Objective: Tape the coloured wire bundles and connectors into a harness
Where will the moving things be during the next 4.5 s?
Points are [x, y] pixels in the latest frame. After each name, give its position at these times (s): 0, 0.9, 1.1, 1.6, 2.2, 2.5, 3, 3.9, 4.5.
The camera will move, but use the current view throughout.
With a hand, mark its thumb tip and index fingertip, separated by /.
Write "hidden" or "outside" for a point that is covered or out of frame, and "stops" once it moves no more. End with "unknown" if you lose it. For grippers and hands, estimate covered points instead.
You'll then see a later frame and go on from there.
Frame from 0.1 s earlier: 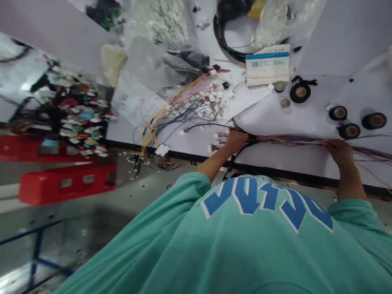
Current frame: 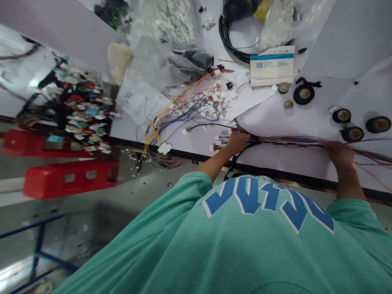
left hand: [244, 140]/[247, 140] [250, 143]/[251, 140] [250, 143]/[251, 141] [251, 143]/[252, 142] [252, 151]/[250, 148] [250, 151]/[251, 151] [248, 155]/[253, 150] [247, 149]/[249, 145] [247, 148]/[248, 144]
right hand: [325, 143]/[323, 145] [325, 144]/[323, 144] [326, 144]/[325, 144] [260, 136]/[259, 136] [260, 139]/[258, 140] [259, 139]/[261, 142] [261, 136]/[261, 140] [262, 134]/[262, 139] [260, 134]/[259, 137]

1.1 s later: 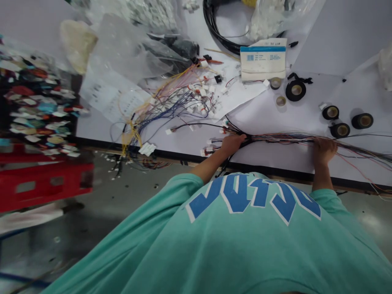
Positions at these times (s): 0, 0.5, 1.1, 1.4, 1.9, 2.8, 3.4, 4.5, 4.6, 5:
left hand: [243, 141]/[244, 139] [243, 140]/[244, 139] [244, 149]/[243, 145] [243, 149]/[243, 148] [241, 153]/[246, 147] [239, 147]/[241, 143] [240, 146]/[240, 141] [240, 141]/[238, 142] [238, 141]/[237, 141] [209, 155]/[212, 151]
right hand: [316, 140]/[314, 140] [253, 133]/[251, 133] [252, 136]/[250, 137] [251, 137]/[254, 140] [253, 133]/[253, 137] [254, 132]/[254, 136] [252, 131]/[251, 135] [250, 137]/[249, 132] stops

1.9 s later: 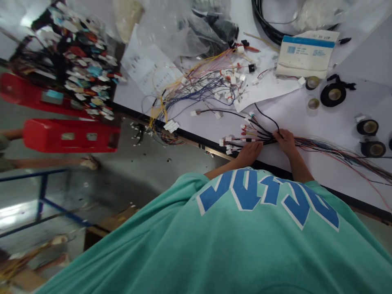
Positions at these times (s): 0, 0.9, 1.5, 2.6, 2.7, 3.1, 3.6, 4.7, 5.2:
left hand: [256, 150]/[261, 145] [256, 144]/[258, 139] [256, 142]/[257, 138] [259, 138]/[256, 139] [256, 138]/[255, 137] [225, 145]/[228, 142] [226, 149]/[230, 147] [249, 144]/[241, 140] [263, 151]/[258, 140]
right hand: [273, 133]/[272, 137] [275, 131]/[273, 136] [272, 130]/[270, 134] [269, 135]/[268, 131] [269, 135]/[267, 131] [270, 136]/[268, 131] [273, 144]/[270, 140] stops

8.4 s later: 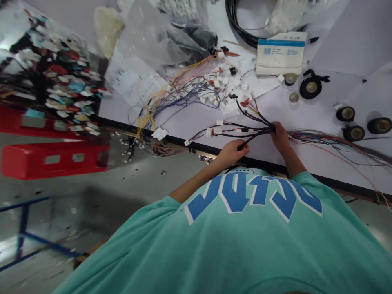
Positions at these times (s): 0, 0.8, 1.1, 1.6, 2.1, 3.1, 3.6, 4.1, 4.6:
coloured wire harness with connectors: [303, 137] [303, 139] [302, 139] [300, 139] stops
left hand: [248, 150]/[247, 150] [242, 128]/[243, 118] [240, 127]/[234, 108] [220, 133]/[219, 137] [248, 136]/[245, 134] [256, 137]/[251, 135] [261, 140]/[258, 139] [264, 135]/[262, 146] [260, 143]/[258, 147]
right hand: [270, 131]/[268, 126] [267, 135]/[263, 128] [268, 136]/[263, 129] [268, 136]/[261, 135] [267, 137]/[261, 138] [265, 139]/[257, 137] [263, 143]/[262, 128] [266, 140]/[260, 135] [265, 145]/[265, 130]

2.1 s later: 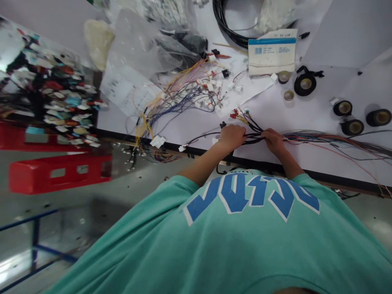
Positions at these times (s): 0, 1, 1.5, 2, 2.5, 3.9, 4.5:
black tape roll: [352, 127] [352, 127] [352, 127] [352, 127] [352, 127] [352, 127] [323, 119]
left hand: [246, 137]/[243, 136] [254, 138]/[249, 136] [259, 140]/[256, 140] [261, 135]/[260, 147] [258, 143]/[257, 147] [261, 140]/[264, 135] [264, 131]/[264, 135]
right hand: [265, 137]/[259, 138] [263, 139]/[255, 138] [262, 143]/[259, 128] [265, 140]/[258, 135] [264, 145]/[263, 130] [317, 145]/[319, 145] [314, 141]/[315, 131]

